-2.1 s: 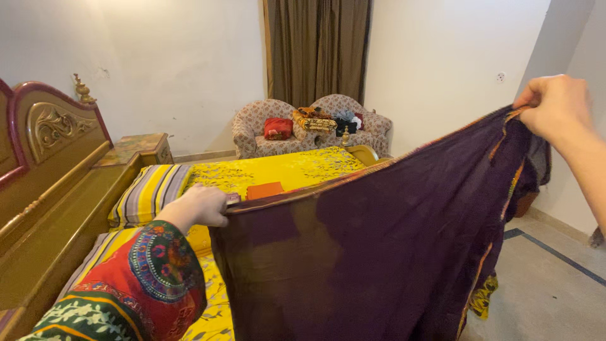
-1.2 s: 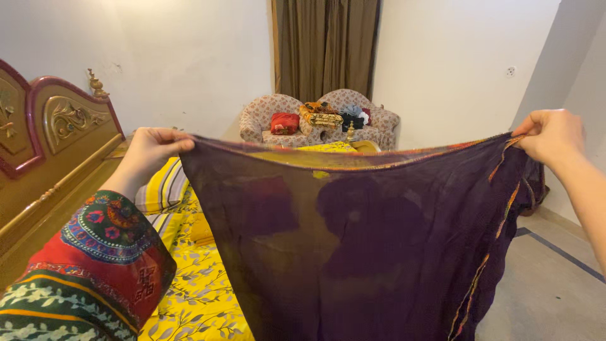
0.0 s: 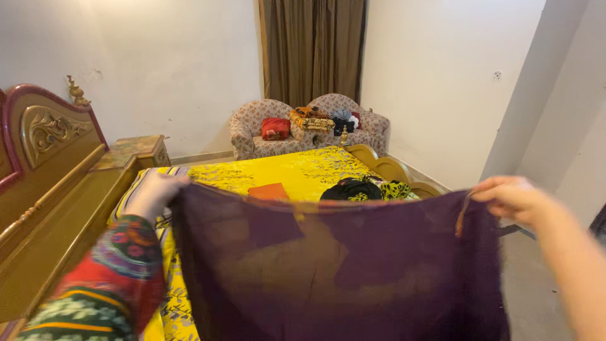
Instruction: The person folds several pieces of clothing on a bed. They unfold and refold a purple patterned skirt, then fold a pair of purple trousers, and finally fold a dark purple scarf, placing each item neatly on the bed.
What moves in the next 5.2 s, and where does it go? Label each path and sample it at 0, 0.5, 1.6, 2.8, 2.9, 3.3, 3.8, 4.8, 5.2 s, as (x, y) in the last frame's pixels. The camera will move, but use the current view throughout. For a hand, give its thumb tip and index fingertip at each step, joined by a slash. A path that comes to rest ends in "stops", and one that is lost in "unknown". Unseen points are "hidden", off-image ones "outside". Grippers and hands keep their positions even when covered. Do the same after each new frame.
dark purple scarf: (341, 275) outside outside (401, 265) (399, 261) (382, 265) (386, 259) (303, 208) (280, 152)
left hand: (192, 178)/(188, 183) (314, 252)/(313, 253) (391, 278)/(395, 281) (353, 276)/(354, 266) (340, 259)/(341, 251) (310, 216)/(305, 196) (279, 183)/(280, 168) (174, 142)/(178, 142) (143, 44)/(154, 31)
right hand: (477, 198)/(473, 192) (414, 256)/(418, 257) (408, 290)/(403, 282) (449, 124)/(438, 114) (468, 127)/(458, 117) (521, 150)/(515, 141) (509, 143)/(506, 138) (409, 99)/(400, 101) (395, 42)/(391, 35)

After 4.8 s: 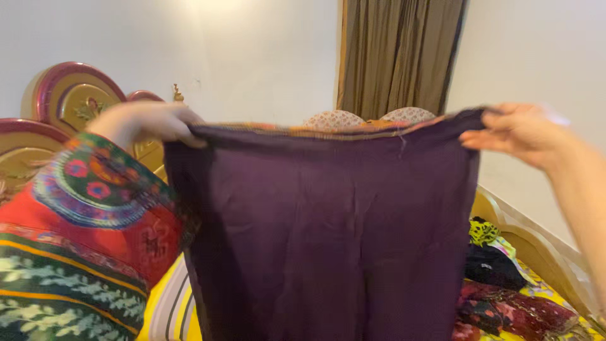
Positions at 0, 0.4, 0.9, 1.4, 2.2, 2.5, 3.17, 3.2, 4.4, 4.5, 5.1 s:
dark purple scarf: (327, 237) (312, 168) (280, 173) (290, 273) (283, 335) (289, 290) (305, 275) (305, 276) (307, 301) (310, 303) (305, 261)
left hand: (201, 148)/(208, 147) (186, 49)/(198, 36) (153, 78)/(174, 63) (147, 253)/(166, 238) (183, 330)/(193, 322) (216, 261)/(219, 258) (253, 247)/(250, 248) (254, 247)/(251, 248) outside outside (244, 278)/(240, 283)
right hand: (486, 117)/(474, 119) (474, 44)/(469, 34) (450, 81)/(443, 64) (434, 216)/(423, 208) (400, 285)/(397, 283) (376, 240)/(377, 240) (357, 229)/(359, 230) (357, 230)/(359, 230) outside/(390, 336) outside (372, 265)/(374, 263)

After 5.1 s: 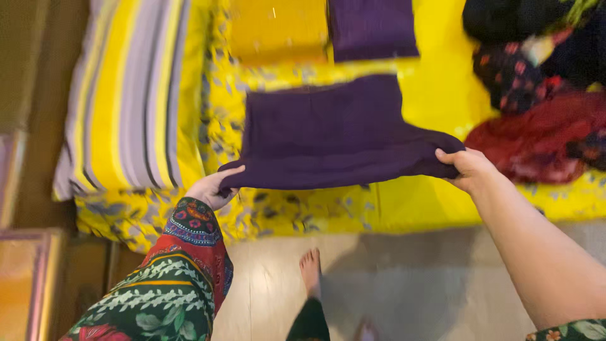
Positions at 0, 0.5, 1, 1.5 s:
dark purple scarf: (331, 140) (333, 97) (353, 71) (355, 86)
left hand: (240, 165)/(235, 168) (153, 42)/(154, 48) outside (257, 41)/(253, 42)
right hand: (439, 151)/(439, 144) (537, 55)/(523, 49) outside (454, 29)/(448, 32)

